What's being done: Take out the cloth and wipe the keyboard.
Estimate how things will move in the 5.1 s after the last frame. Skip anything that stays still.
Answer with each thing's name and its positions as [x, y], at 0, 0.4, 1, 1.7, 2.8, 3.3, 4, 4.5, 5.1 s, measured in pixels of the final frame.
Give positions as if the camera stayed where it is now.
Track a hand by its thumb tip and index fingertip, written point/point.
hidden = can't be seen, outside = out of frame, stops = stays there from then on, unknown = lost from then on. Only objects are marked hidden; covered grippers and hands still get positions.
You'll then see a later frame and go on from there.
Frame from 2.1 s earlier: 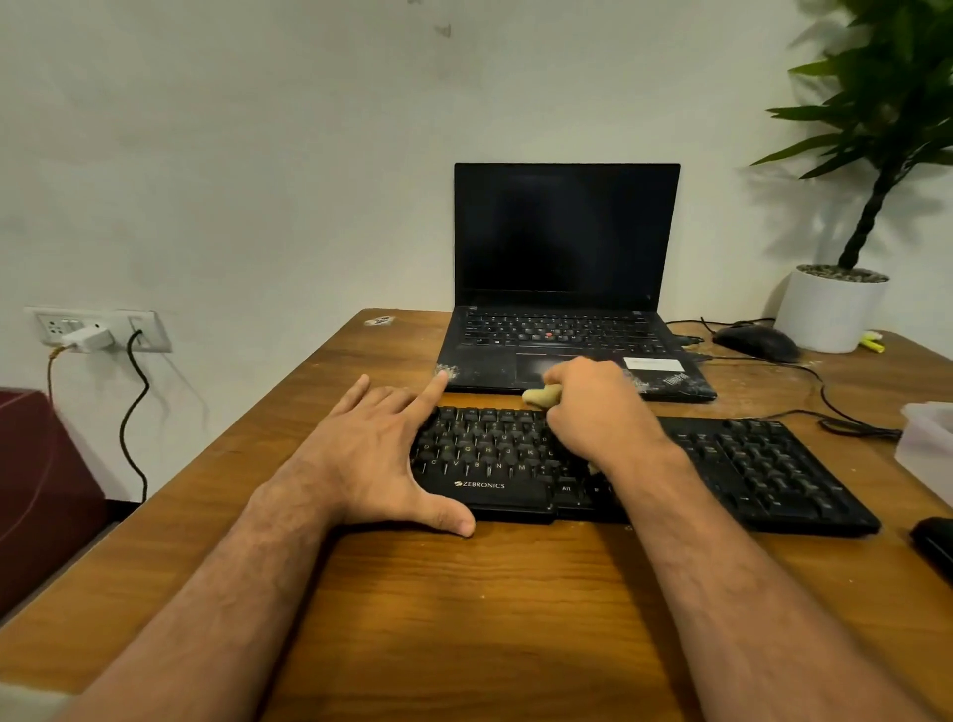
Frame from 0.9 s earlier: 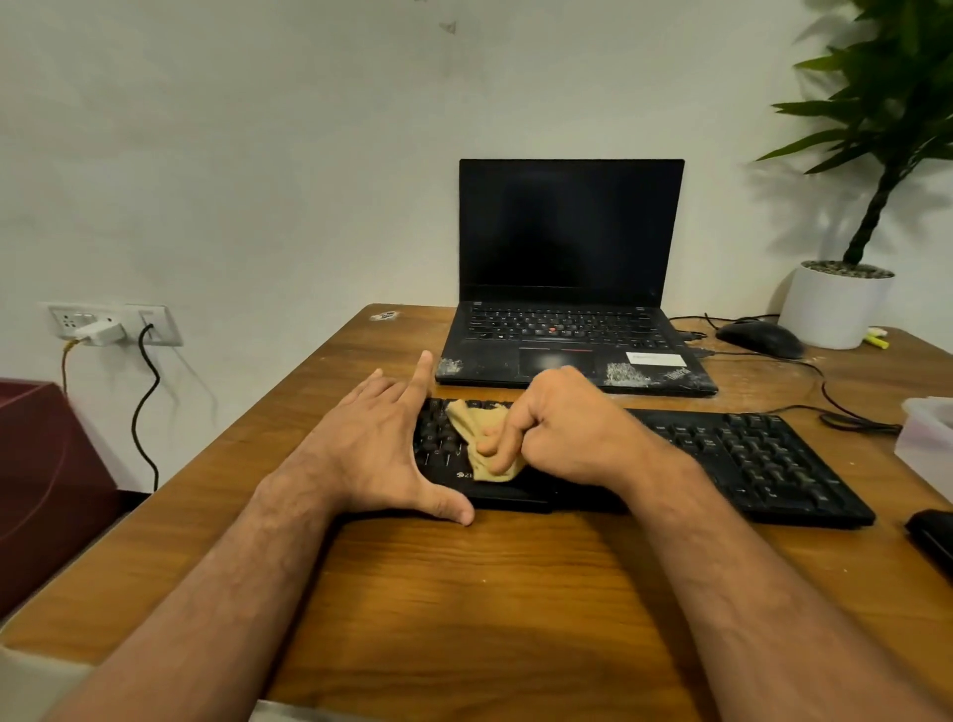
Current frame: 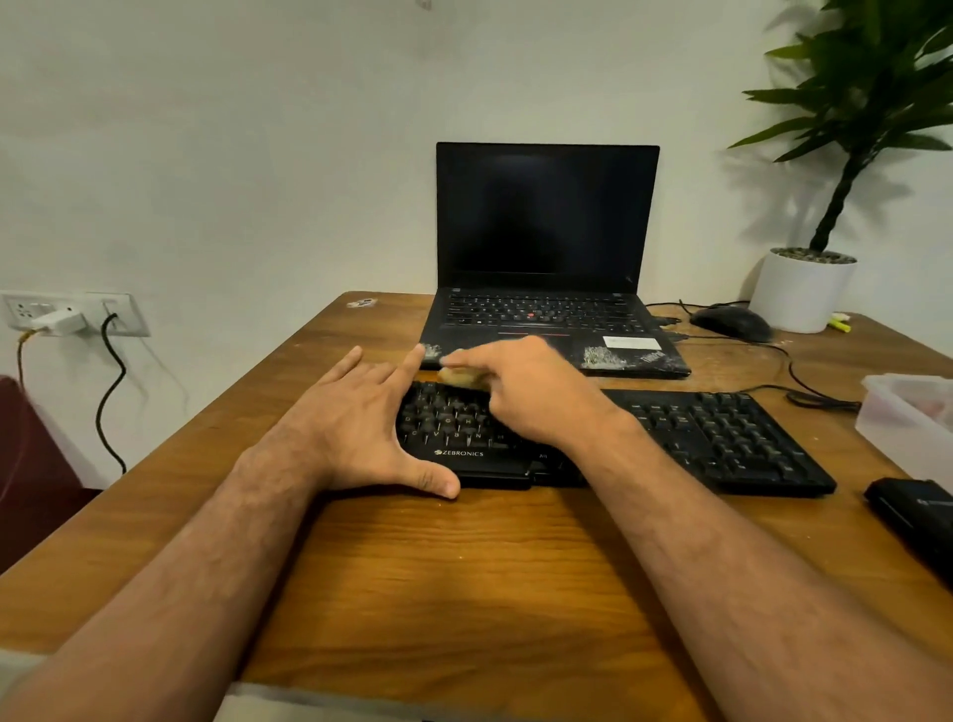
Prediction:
yellow cleaning cloth: [463, 377] [548, 374] [547, 375] [450, 385] [470, 390] [465, 422] [469, 388] [473, 371] [537, 372]
right hand: [496, 384]/[444, 359] [559, 370]/[567, 363] [555, 382]/[549, 374] [442, 398]/[431, 381] [516, 406]/[446, 388] [513, 424]/[452, 435] [493, 392]/[462, 384] [451, 401]/[431, 382] [538, 349]/[521, 330]

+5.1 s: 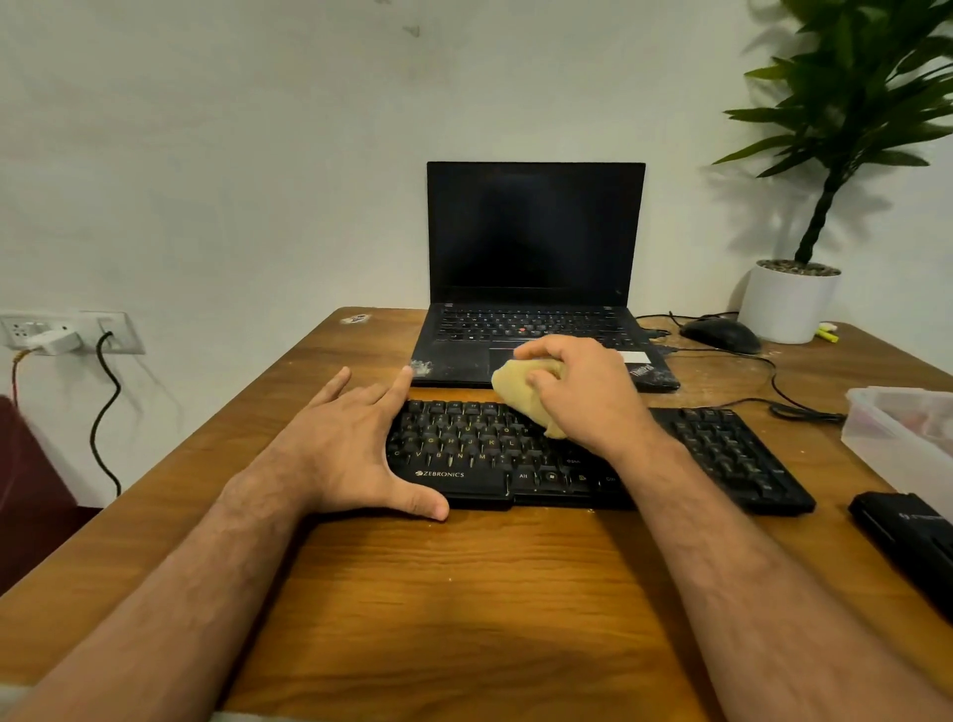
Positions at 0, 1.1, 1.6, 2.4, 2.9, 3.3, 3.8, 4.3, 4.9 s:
yellow cleaning cloth: [526, 390] [484, 436] [513, 425] [534, 396] [526, 401] [482, 426] [506, 414] [502, 420] [483, 431]
left hand: [445, 505]/[411, 356] [441, 505]/[407, 360] [444, 504]/[410, 360] [498, 509]/[463, 359] [495, 505]/[461, 365] [495, 505]/[461, 363] [495, 502]/[460, 363] stops
right hand: [526, 368]/[510, 349] [526, 438]/[459, 448] [552, 440]/[478, 422] [560, 415]/[523, 391] [546, 412]/[501, 383] [505, 443]/[449, 422] [530, 445]/[464, 425] [539, 444]/[469, 428] [520, 469]/[445, 449]

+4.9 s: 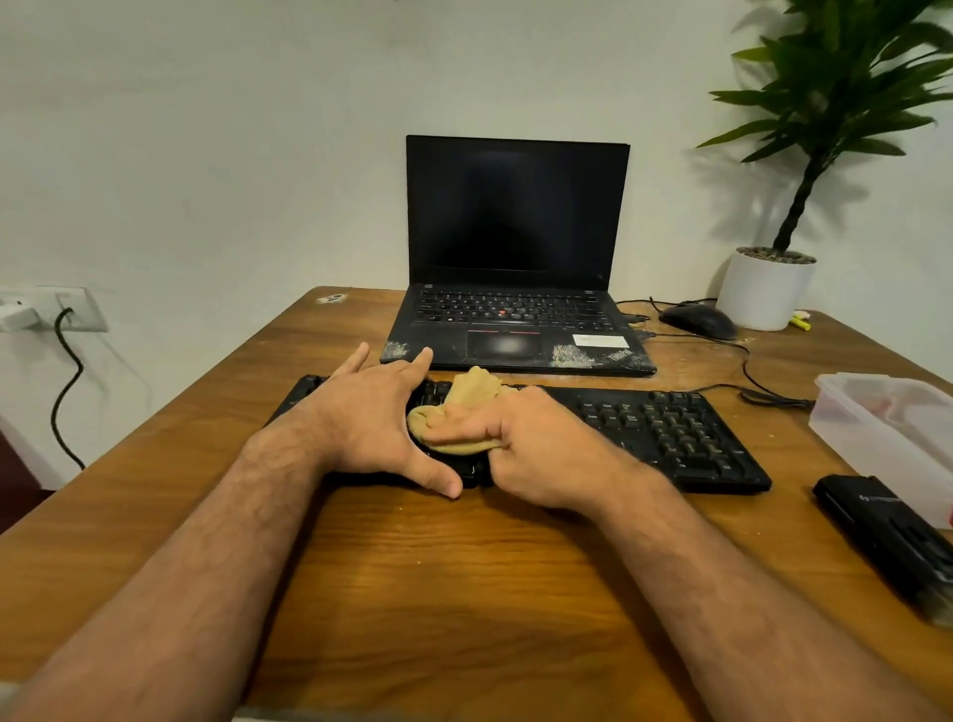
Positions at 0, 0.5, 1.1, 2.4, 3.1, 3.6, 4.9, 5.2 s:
yellow cleaning cloth: [457, 414] [511, 387] [473, 402] [484, 430] [530, 381] [609, 373] [537, 414] [563, 422]
left hand: [462, 483]/[432, 345] [463, 477]/[435, 343] [466, 482]/[438, 345] [465, 481]/[434, 349] [475, 480]/[447, 347] [546, 492]/[520, 347] [525, 492]/[497, 367] [514, 489]/[492, 369]
right hand: [494, 452]/[418, 432] [549, 401]/[493, 370] [514, 421]/[452, 396] [524, 444]/[468, 446] [557, 399]/[517, 372] [624, 377]/[596, 358] [566, 446]/[494, 418] [608, 443]/[545, 440]

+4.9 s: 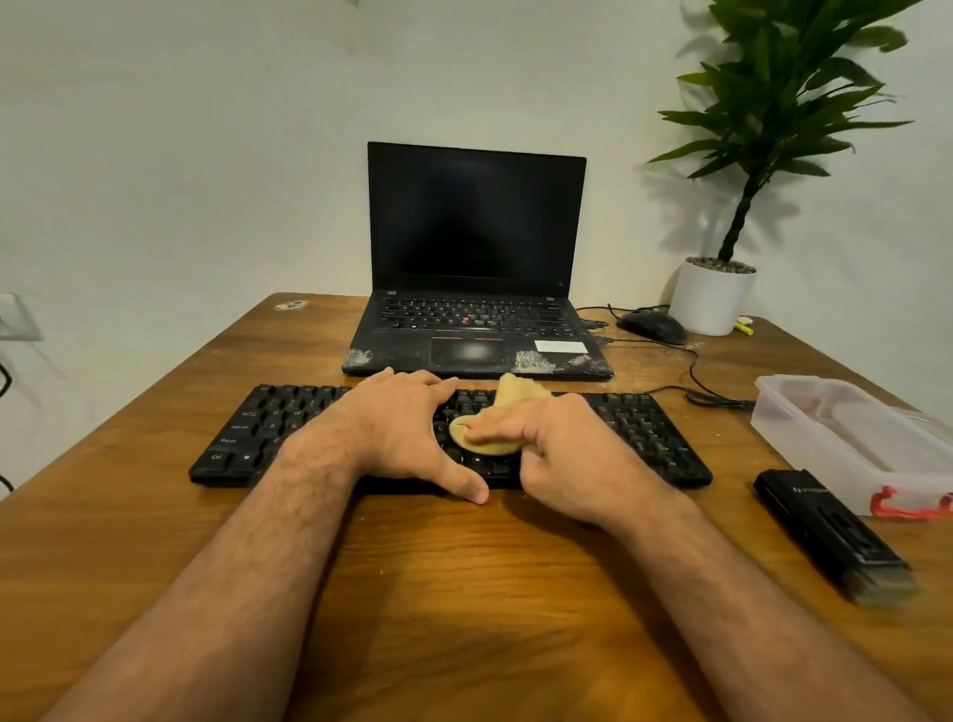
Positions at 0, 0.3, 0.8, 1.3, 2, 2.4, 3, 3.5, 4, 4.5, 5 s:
yellow cleaning cloth: [499, 418] [524, 426] [532, 403] [520, 410] [567, 410] [569, 423] [582, 404] [577, 400] [608, 398] [646, 386] [596, 408]
left hand: [488, 496]/[461, 373] [477, 494]/[456, 375] [499, 486]/[464, 376] [515, 489]/[480, 373] [527, 493]/[493, 373] [528, 493]/[492, 373] [526, 491]/[491, 374] [527, 491]/[492, 373] [523, 493]/[491, 374] [572, 499]/[532, 366] [594, 496]/[548, 372]
right hand: [527, 449]/[457, 423] [567, 445]/[507, 444] [568, 412]/[513, 387] [520, 414]/[495, 393] [599, 431]/[534, 397] [597, 445]/[530, 418] [592, 400]/[564, 368] [556, 401]/[557, 373] [614, 389]/[598, 375] [648, 376]/[636, 350] [607, 399]/[575, 385]

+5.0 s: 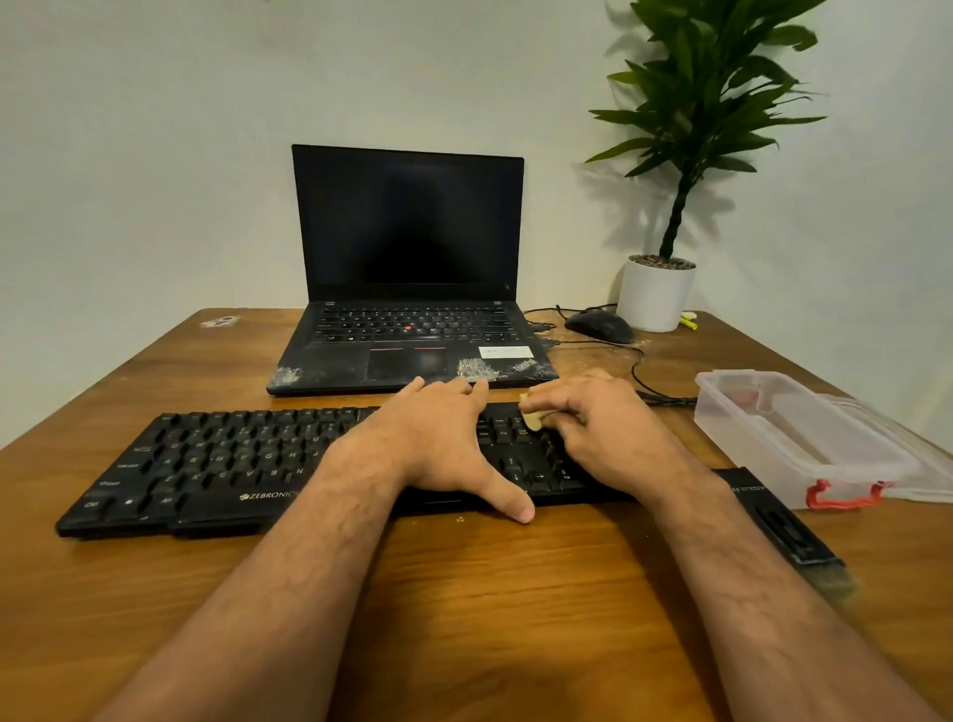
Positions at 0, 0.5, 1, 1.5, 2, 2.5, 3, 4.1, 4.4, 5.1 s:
yellow cleaning cloth: [536, 417] [571, 392] [551, 416] [555, 442] [561, 412] [545, 425] [589, 425] [527, 412] [583, 395] [569, 415]
left hand: [532, 513]/[488, 380] [523, 521]/[486, 379] [517, 514]/[482, 401] [519, 511]/[479, 394] [517, 506]/[478, 394] [520, 506]/[478, 393] [519, 503]/[480, 396] [515, 505]/[479, 401] [516, 507]/[485, 402] [506, 512]/[479, 389]
right hand: [546, 407]/[514, 393] [579, 386]/[555, 366] [579, 427]/[529, 405] [583, 446]/[540, 442] [588, 435]/[544, 392] [544, 424]/[528, 403] [586, 425]/[568, 419] [518, 403]/[517, 388] [581, 389]/[579, 365] [576, 409]/[563, 390]

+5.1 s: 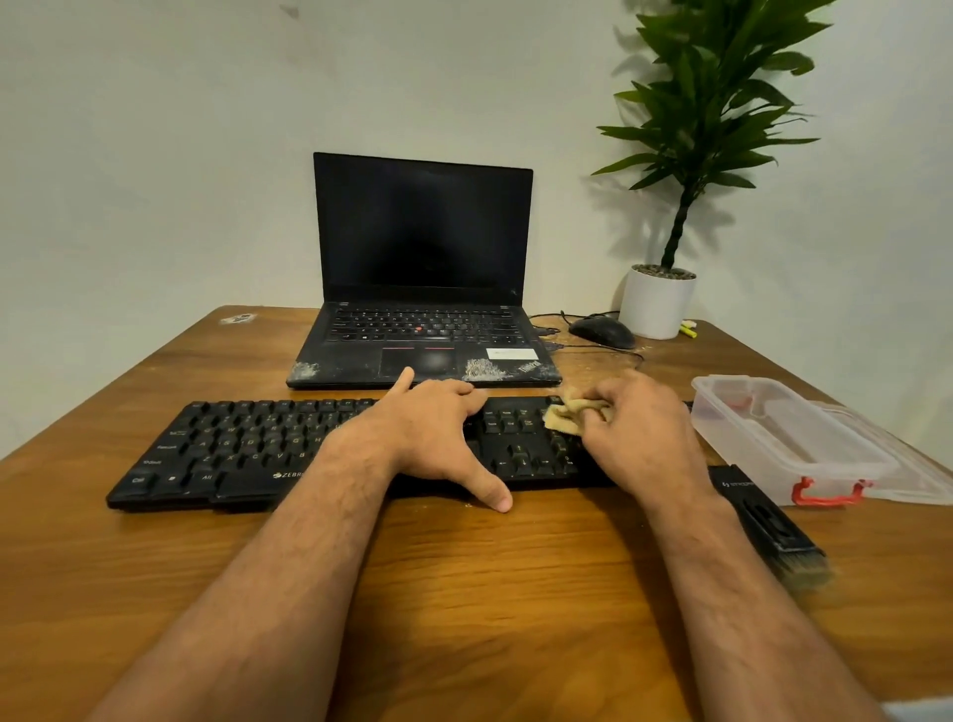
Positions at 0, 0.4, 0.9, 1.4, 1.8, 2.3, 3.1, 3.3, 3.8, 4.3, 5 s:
yellow cleaning cloth: [572, 412] [519, 390] [530, 433] [523, 462] [516, 460] [575, 430] [582, 402] [570, 417] [587, 437] [630, 490] [701, 504]
left hand: [512, 499]/[488, 387] [485, 499]/[457, 392] [489, 501]/[459, 392] [488, 502]/[459, 389] [460, 508]/[440, 391] [492, 499]/[466, 384] [490, 481]/[468, 399] [488, 482]/[468, 398] [489, 486]/[466, 401] [532, 443]/[467, 358] [308, 429]/[256, 387]
right hand: [579, 407]/[567, 389] [528, 385]/[511, 366] [557, 420]/[522, 407] [546, 459]/[516, 473] [536, 453]/[506, 456] [598, 426]/[564, 417] [599, 401]/[578, 381] [590, 418]/[561, 404] [600, 453]/[592, 434] [633, 488]/[639, 471] [533, 417]/[561, 384]

